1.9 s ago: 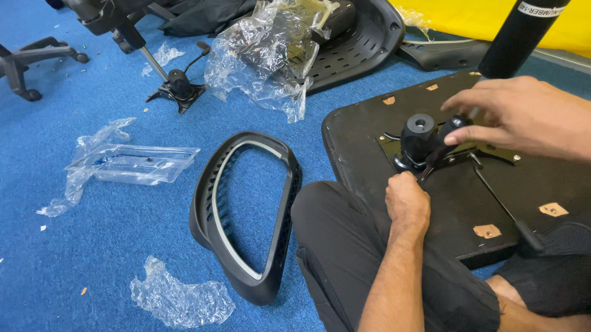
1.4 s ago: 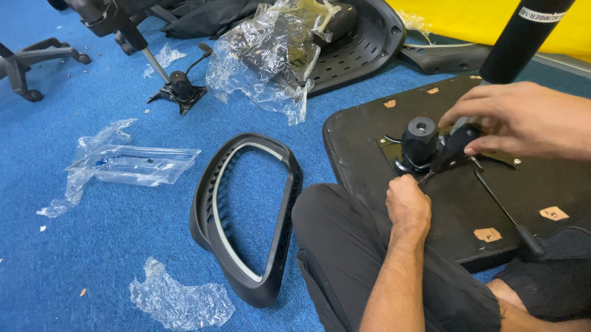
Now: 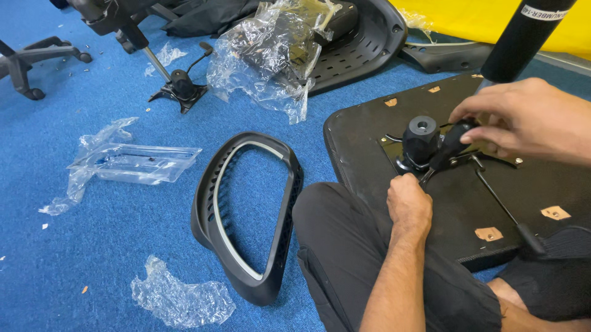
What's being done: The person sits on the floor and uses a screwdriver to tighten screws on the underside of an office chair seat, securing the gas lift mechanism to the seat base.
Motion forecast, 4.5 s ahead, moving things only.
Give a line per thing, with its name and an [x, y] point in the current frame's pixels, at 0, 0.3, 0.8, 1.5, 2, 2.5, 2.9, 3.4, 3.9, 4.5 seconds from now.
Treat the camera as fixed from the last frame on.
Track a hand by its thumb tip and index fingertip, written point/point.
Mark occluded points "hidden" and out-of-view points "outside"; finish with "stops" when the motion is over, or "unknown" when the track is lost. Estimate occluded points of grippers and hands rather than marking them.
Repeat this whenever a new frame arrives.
right hand: [465, 146]/[461, 124] [461, 154]/[445, 126] [464, 150]/[465, 128] [465, 160]/[451, 135] [467, 152]/[450, 135] [463, 150]/[466, 130] [461, 147]/[469, 128] [458, 151]/[457, 116] [461, 148]/[448, 115] [464, 149]/[468, 132]

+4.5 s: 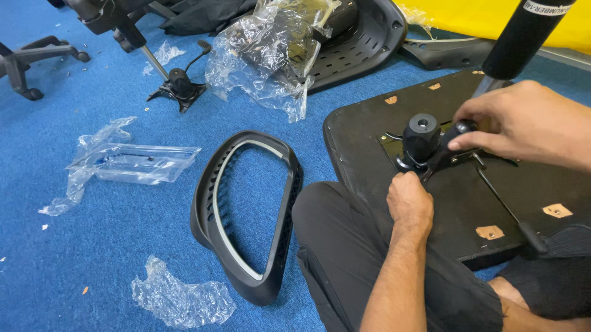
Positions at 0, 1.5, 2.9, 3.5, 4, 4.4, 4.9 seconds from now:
black-handled screwdriver: [447, 146] [472, 256] [464, 161] [463, 160] [461, 160] [451, 151] [448, 146]
right hand: [465, 146]/[469, 128] [491, 277]/[498, 266] [489, 162]/[479, 136] [481, 158]/[489, 136] [471, 160]/[490, 140] [480, 143]/[459, 121] [467, 142]/[448, 118]

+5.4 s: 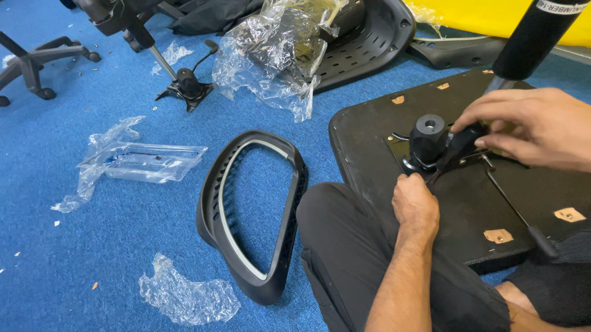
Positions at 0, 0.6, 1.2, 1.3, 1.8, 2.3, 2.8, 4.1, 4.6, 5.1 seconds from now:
right hand: [473, 147]/[456, 125] [472, 145]/[460, 116] [473, 146]/[458, 123] [472, 147]/[463, 125] [471, 146]/[471, 126] [476, 146]/[460, 124] [476, 139]/[466, 116] [475, 150]/[458, 127] stops

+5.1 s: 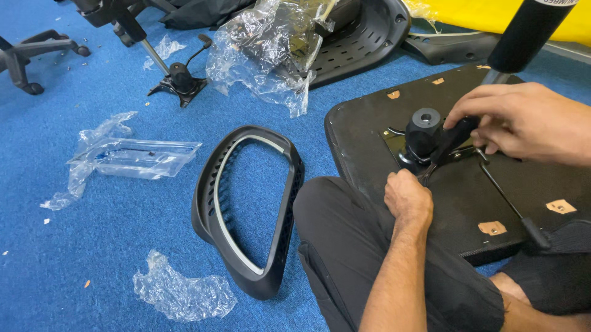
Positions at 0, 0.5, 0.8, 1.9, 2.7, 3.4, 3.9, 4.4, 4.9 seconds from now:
right hand: [467, 138]/[452, 121] [468, 143]/[461, 116] [460, 147]/[458, 120] [461, 145]/[456, 116] [465, 143]/[455, 117] [465, 139]/[467, 117] [465, 139]/[454, 114] [472, 134]/[465, 120] [467, 136]/[473, 122]

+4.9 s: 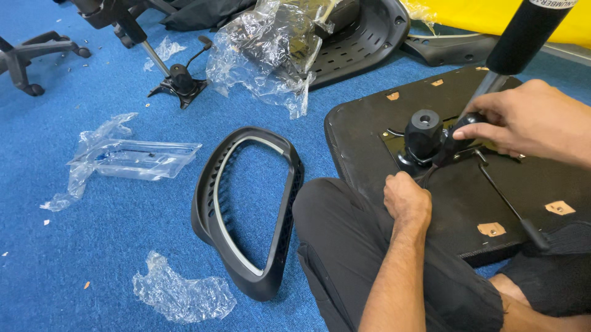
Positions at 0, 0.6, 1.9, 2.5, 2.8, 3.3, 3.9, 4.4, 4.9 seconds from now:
right hand: [466, 136]/[472, 122] [463, 145]/[461, 114] [464, 141]/[443, 119] [463, 137]/[446, 119] [462, 142]/[441, 120] [461, 140]/[442, 118] [449, 135]/[442, 115] [445, 137]/[446, 114] [439, 146]/[429, 131]

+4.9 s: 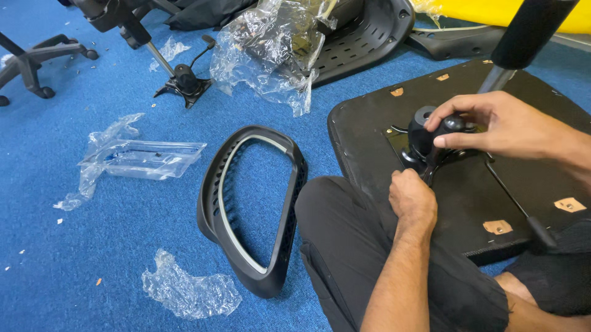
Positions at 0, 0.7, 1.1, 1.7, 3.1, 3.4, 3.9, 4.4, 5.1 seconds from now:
left hand: [422, 186]/[416, 182] [402, 181]/[398, 173] [406, 181]/[402, 173] [424, 192]/[416, 184] [418, 183]/[418, 180] [423, 183]/[418, 180] [421, 186]/[416, 177] [426, 184]/[421, 176] [419, 188]/[416, 181]
right hand: [439, 144]/[429, 129] [462, 97]/[468, 123] [455, 99]/[454, 122] [467, 106]/[473, 130] [463, 102]/[458, 127] [454, 108]/[451, 127] [459, 105]/[462, 129] [463, 100]/[462, 126] [462, 98]/[460, 124]

